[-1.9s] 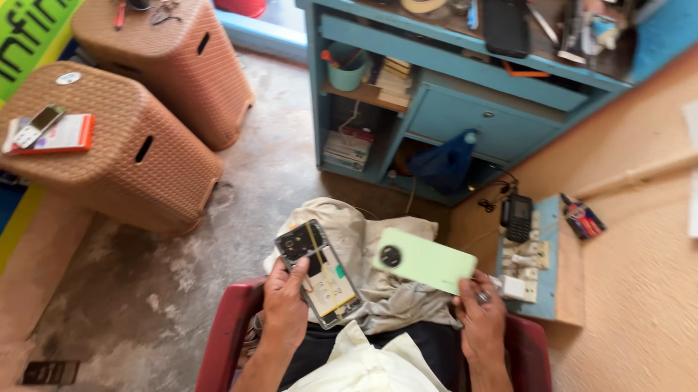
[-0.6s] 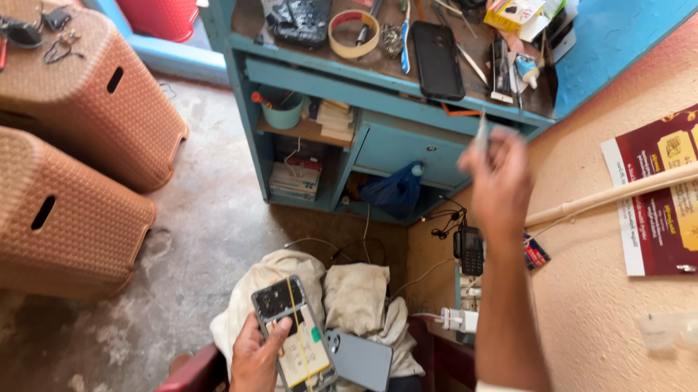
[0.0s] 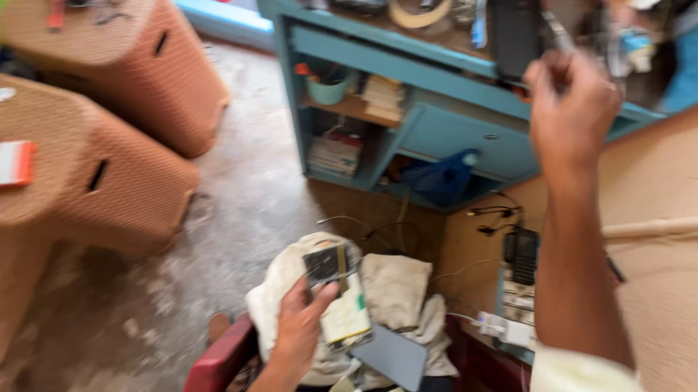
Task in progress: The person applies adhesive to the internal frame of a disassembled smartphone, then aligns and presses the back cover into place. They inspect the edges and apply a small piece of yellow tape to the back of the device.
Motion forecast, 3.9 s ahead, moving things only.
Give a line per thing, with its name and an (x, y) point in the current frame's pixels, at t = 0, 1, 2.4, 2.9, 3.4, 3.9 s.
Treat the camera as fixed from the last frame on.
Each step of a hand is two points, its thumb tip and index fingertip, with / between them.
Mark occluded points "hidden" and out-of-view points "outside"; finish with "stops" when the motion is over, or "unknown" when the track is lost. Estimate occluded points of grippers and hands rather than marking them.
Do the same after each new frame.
disassembled smartphone: (338, 296) (339, 284) (354, 308) (321, 324) (293, 301) (313, 306)
small silver screwdriver: (558, 33) (573, 50) stops
yellow rubber band: (342, 274) (350, 271) (362, 300) (377, 306) (494, 232) hidden
left hand: (332, 290)/(331, 271) (339, 293)/(332, 286) (335, 326)/(336, 310) (317, 333)/(319, 307) (277, 297)/(280, 274) (306, 304)/(309, 279)
right hand: (533, 78)/(541, 78) (354, 293)/(349, 296) (378, 295)/(375, 297) (400, 290)/(398, 296) (498, 234)/(491, 241) outside

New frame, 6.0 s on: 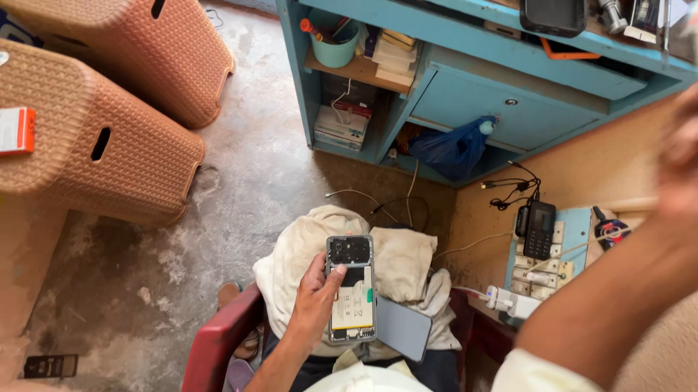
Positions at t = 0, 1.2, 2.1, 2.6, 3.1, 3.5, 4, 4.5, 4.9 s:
disassembled smartphone: (351, 289) (336, 302) (332, 288) (332, 288) (332, 288) (332, 288) (332, 288) (333, 299) (343, 293)
blue and white adhesive tube: hidden (387, 299) (368, 348) (382, 337) (449, 306) (448, 306) (451, 306) (417, 307) (402, 304)
small white tube cap: hidden (351, 297) (333, 348) (343, 332) (274, 266) (428, 141) (537, 8) hidden hidden
left hand: (345, 266)/(348, 249) (327, 301)/(299, 270) (329, 353)/(332, 345) (346, 334)/(343, 324) (288, 290)/(280, 260) (410, 151)/(413, 139) outside (321, 289)/(292, 270) (328, 278)/(325, 269)
right hand: (655, 137)/(681, 102) (383, 303)/(377, 296) (362, 357)/(351, 333) (379, 345)/(367, 317) (443, 308)/(428, 291) (461, 295)/(435, 282) (461, 291)/(436, 280) (419, 302)/(406, 291) (408, 298)/(393, 290)

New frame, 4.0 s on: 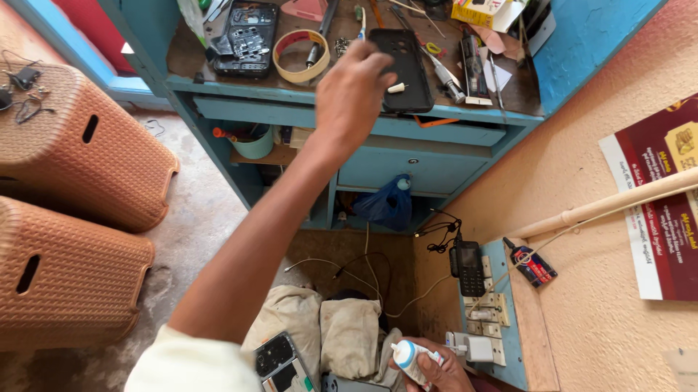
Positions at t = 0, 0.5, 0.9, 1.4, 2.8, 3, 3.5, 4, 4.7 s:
disassembled smartphone: (282, 367) (290, 385) (300, 374) outside outside outside outside outside outside
blue and white adhesive tube: (414, 362) (375, 373) (358, 374) (355, 377) outside outside outside (307, 385) (315, 384)
left hand: (389, 78)/(384, 66) (277, 379)/(244, 364) (282, 365)/(279, 354) (273, 391)/(287, 366) outside/(271, 358) outside/(272, 358) outside/(272, 359) outside/(271, 362) outside/(254, 358)
right hand: (420, 343)/(397, 336) (375, 368)/(363, 358) (361, 367)/(348, 361) (353, 378)/(343, 363) outside outside outside/(280, 391) outside/(295, 372) (303, 388)/(305, 370)

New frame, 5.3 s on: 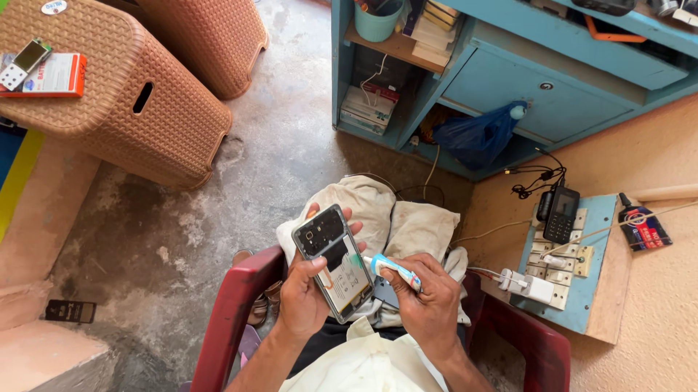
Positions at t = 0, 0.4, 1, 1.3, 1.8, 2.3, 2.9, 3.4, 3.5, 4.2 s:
disassembled smartphone: (333, 262) (322, 251) (316, 245) (317, 243) (319, 239) (329, 246) (338, 257) (345, 269) stops
blue and white adhesive tube: (394, 271) (397, 284) (390, 297) (379, 304) (374, 308) (366, 294) (360, 276) (357, 265) stops
left hand: (322, 263)/(319, 204) (310, 252)/(303, 192) (301, 247)/(292, 187) (304, 245)/(292, 186) (305, 241)/(295, 183) (284, 230)/(309, 188) (290, 237)/(324, 196) (297, 245)/(332, 206) stops
right hand: (383, 270)/(387, 258) (387, 283)/(390, 270) (378, 297)/(382, 285) (368, 307)/(373, 295) (361, 313)/(366, 298) (354, 300)/(357, 280) (348, 280)/(353, 262) (347, 272)/(351, 252) stops

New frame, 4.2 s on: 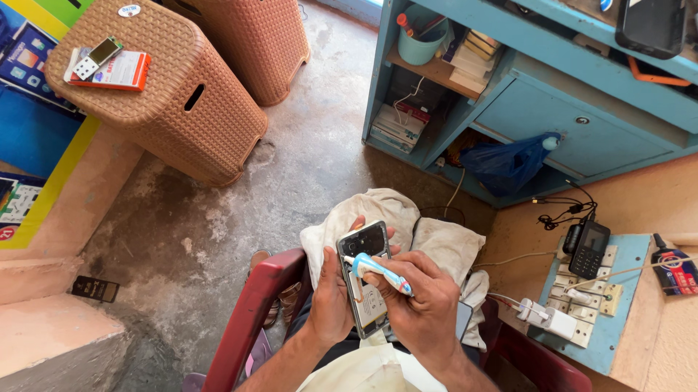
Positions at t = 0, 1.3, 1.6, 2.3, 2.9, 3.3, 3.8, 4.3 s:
disassembled smartphone: (366, 279) (358, 273) (355, 270) (350, 261) stops
blue and white adhesive tube: (380, 272) (382, 311) (382, 320) (388, 338) (407, 335) (424, 334) (433, 320) (427, 315)
left hand: (322, 247)/(361, 217) (313, 237)/(350, 207) (309, 233)/(345, 202) (300, 225)/(338, 196) stops
right hand: (368, 276)/(373, 259) (369, 313)/(375, 297) (370, 323)/(375, 306) (376, 342)/(379, 324) (392, 337)/(398, 325) (408, 335)/(412, 322) (420, 320)/(428, 304) (414, 315)/(422, 299)

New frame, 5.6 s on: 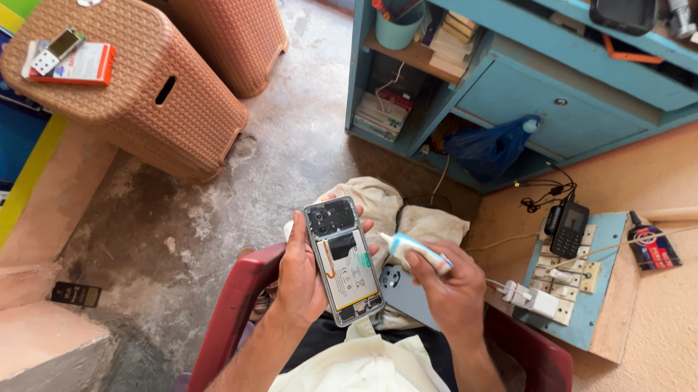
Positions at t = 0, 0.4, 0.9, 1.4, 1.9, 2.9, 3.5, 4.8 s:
disassembled smartphone: (344, 260) (345, 265) (344, 266) (342, 266) (342, 265) (337, 263) (333, 257) (347, 275)
blue and white adhesive tube: (419, 254) (401, 243) (399, 246) (401, 261) (404, 273) (409, 299) (425, 313) (408, 225)
left hand: (295, 213)/(335, 194) (299, 218)/(339, 198) (298, 220)/(338, 199) (296, 221)/(335, 199) (294, 220)/(333, 198) (287, 220)/(327, 195) (279, 217)/(319, 191) (299, 225)/(342, 203)
right hand: (411, 256)/(412, 249) (391, 242)/(397, 237) (388, 245)/(393, 241) (390, 260)/(395, 256) (393, 271)/(399, 268) (400, 296)/(406, 290) (417, 312)/(419, 311) (399, 230)/(400, 222)

